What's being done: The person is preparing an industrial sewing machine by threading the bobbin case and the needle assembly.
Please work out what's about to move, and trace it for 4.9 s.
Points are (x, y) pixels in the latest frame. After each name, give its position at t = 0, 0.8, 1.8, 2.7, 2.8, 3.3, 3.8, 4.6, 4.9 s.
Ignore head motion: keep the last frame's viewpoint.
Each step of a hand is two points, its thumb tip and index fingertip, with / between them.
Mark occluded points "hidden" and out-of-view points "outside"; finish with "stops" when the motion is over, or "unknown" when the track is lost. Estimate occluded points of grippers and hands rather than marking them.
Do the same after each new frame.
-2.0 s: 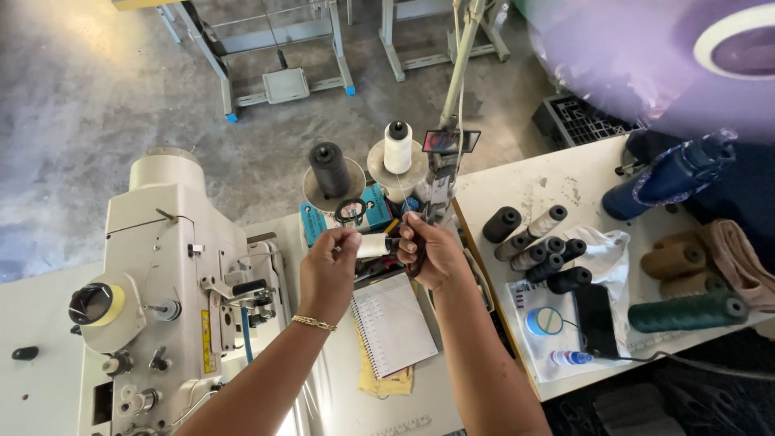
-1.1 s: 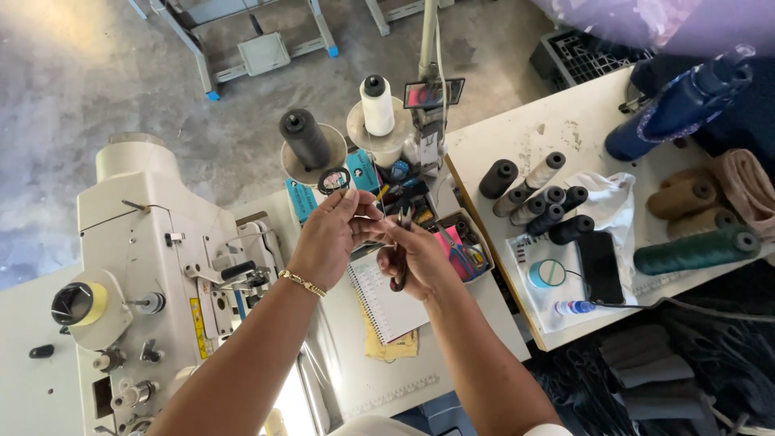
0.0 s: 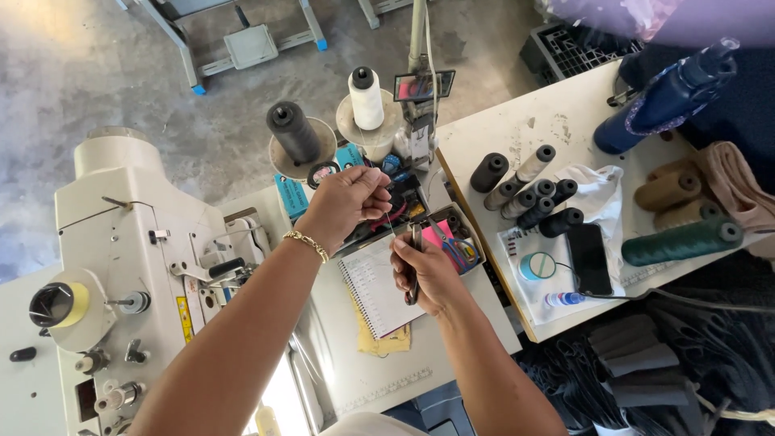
dark thread snips: (413, 266) (435, 268) (400, 175) (401, 185) (405, 189) (413, 184) (427, 162) (392, 188) (391, 187)
white thread strand: (390, 220) (402, 247) (380, 181) (377, 179) (377, 182) (381, 188) stops
left hand: (378, 172)/(388, 182) (394, 242)/(390, 244) (376, 188)/(381, 192) (368, 180)/(377, 184) (365, 177)/(374, 181) (366, 194)/(376, 198) (370, 191)/(375, 191) (375, 194)/(378, 193) (364, 190)/(373, 191)
right hand: (394, 242)/(392, 244) (412, 252)/(415, 257) (380, 172)/(382, 172) (385, 189)/(382, 188) (390, 188)/(383, 191) (390, 182)/(386, 187) (413, 169)/(427, 149) (389, 201)/(397, 183) (385, 200)/(397, 181)

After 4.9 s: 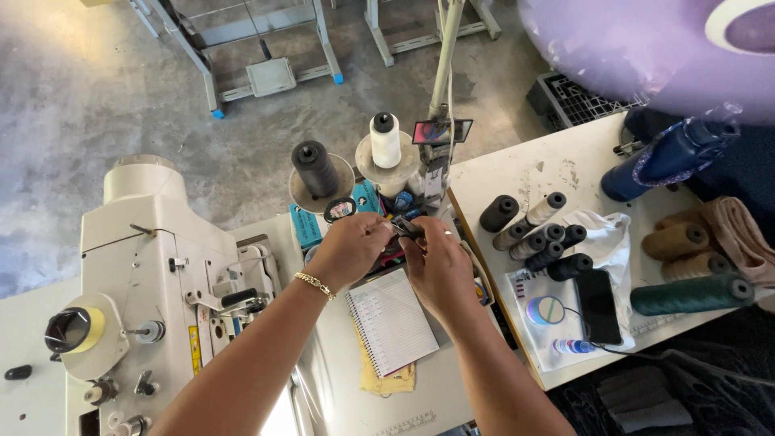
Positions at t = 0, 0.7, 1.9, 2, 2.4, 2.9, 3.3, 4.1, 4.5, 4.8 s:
dark thread snips: (409, 229) (523, 237) (447, 256) (451, 256) (452, 258) (422, 256) (419, 250) (414, 252) (414, 253) (432, 227)
white thread strand: (395, 229) (393, 230) (421, 253) (417, 250) (414, 251) (413, 246) (406, 248) (401, 245) (401, 246) (381, 239)
left hand: (382, 230)/(389, 230) (379, 225)/(383, 229) (410, 254)/(419, 250) (408, 249)/(412, 246) (402, 249)/(405, 243) (399, 242)/(402, 246) (403, 255)/(403, 254) (398, 248)/(397, 250) (398, 252)/(396, 253) (380, 239)/(363, 227)
right hand: (403, 242)/(415, 224) (519, 218)/(535, 213) (423, 253)/(420, 258) (429, 253)/(426, 258) (430, 255)/(425, 260) (415, 267)/(419, 240) (412, 259)/(418, 242) (409, 261)/(413, 249) (408, 256)/(409, 250) (411, 237)/(425, 226)

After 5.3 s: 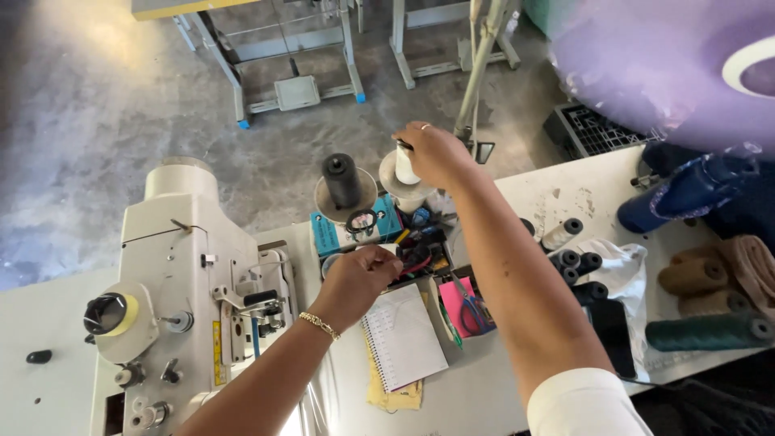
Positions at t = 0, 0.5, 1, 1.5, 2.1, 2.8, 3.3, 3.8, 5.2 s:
dark thread snips: (404, 144) (405, 138) (409, 131) (409, 133) (417, 133) (348, 361) (332, 391) hidden hidden
left hand: (396, 267)/(394, 264) (394, 252)/(396, 262) (403, 235)/(401, 246) (414, 214)/(412, 210) (419, 197)/(415, 172) outside outside outside outside
right hand: (410, 154)/(399, 137) (405, 147)/(403, 137) (405, 140)/(410, 135) (406, 142)/(412, 137) (415, 144)/(428, 149) (337, 355)/(335, 360) (339, 383)/(335, 377) outside outside

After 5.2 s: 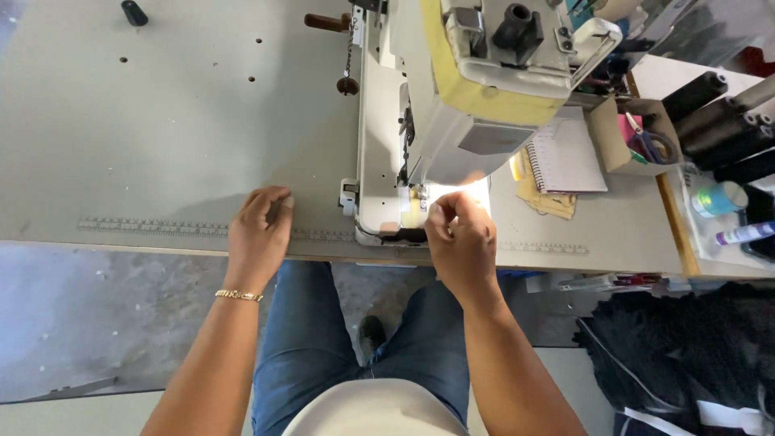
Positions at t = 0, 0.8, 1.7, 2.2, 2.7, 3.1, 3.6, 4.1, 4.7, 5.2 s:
white thread strand: (426, 208) (421, 257) hidden hidden hidden hidden hidden (410, 281) (427, 260) (409, 281)
left hand: (287, 198)/(290, 192) (400, 278)/(407, 263) unknown
right hand: (442, 209)/(435, 215) (423, 281)/(424, 291) (400, 305)/(404, 307) (427, 305)/(412, 292) (412, 306)/(400, 307) (422, 338)/(414, 338) (409, 310)/(405, 304) (432, 297)/(420, 273) (441, 330)/(433, 335) (494, 163)/(483, 157)

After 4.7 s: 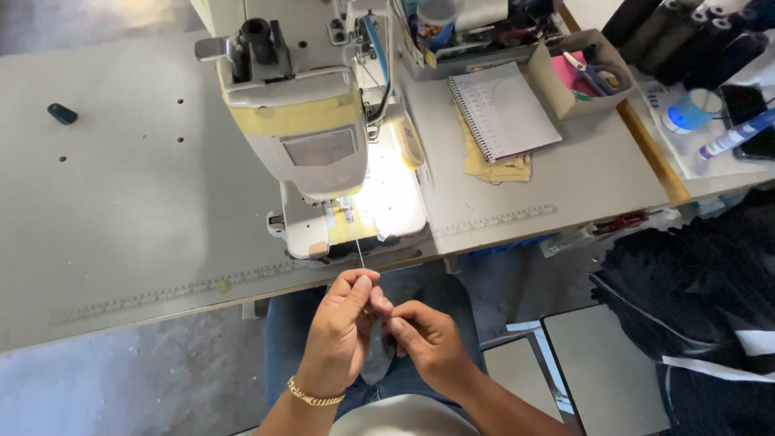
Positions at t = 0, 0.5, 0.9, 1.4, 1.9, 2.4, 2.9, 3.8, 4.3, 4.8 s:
dark thread snips: hidden (418, 162) (420, 165) (500, 252) (374, 296) (434, 325) (607, 322) (535, 229) (417, 163) hidden
white thread strand: (361, 257) (355, 281) (354, 283) (359, 285) (358, 278) (369, 326) hidden hidden hidden hidden
left hand: (364, 279)/(375, 279) (367, 329)/(377, 333) (367, 339)/(376, 343) (371, 340)/(380, 347) (368, 345)/(375, 352) (360, 326)/(370, 329) (413, 328)/(421, 321) (302, 385)/(330, 351) (321, 316)/(315, 294) (338, 266)/(336, 243)
right hand: (392, 321)/(386, 328) (418, 140)/(411, 137) (413, 155)/(402, 158) (499, 251)/(495, 237) (363, 301)/(369, 292) (406, 345)/(405, 306) (584, 319)/(580, 321) (518, 225)/(521, 209) (424, 120)/(416, 126) (423, 147)/(419, 135)

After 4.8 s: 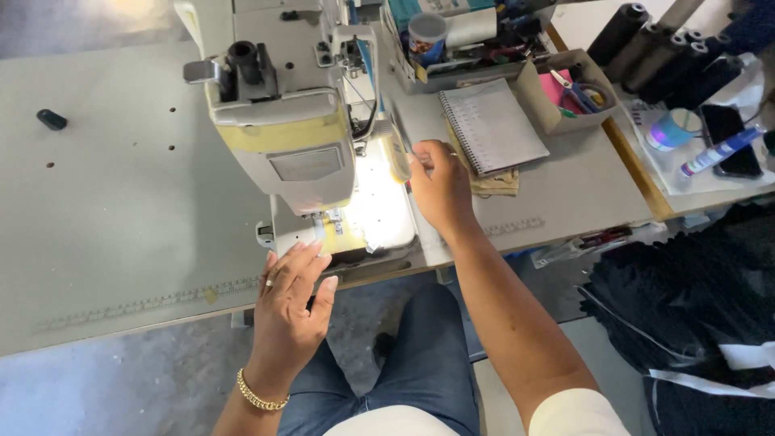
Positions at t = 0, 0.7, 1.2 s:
left hand: (330, 282)/(328, 259) (347, 265)/(346, 244) (351, 243)/(359, 219)
right hand: (417, 163)/(413, 152) (378, 251)/(376, 221) (383, 258)/(379, 229)

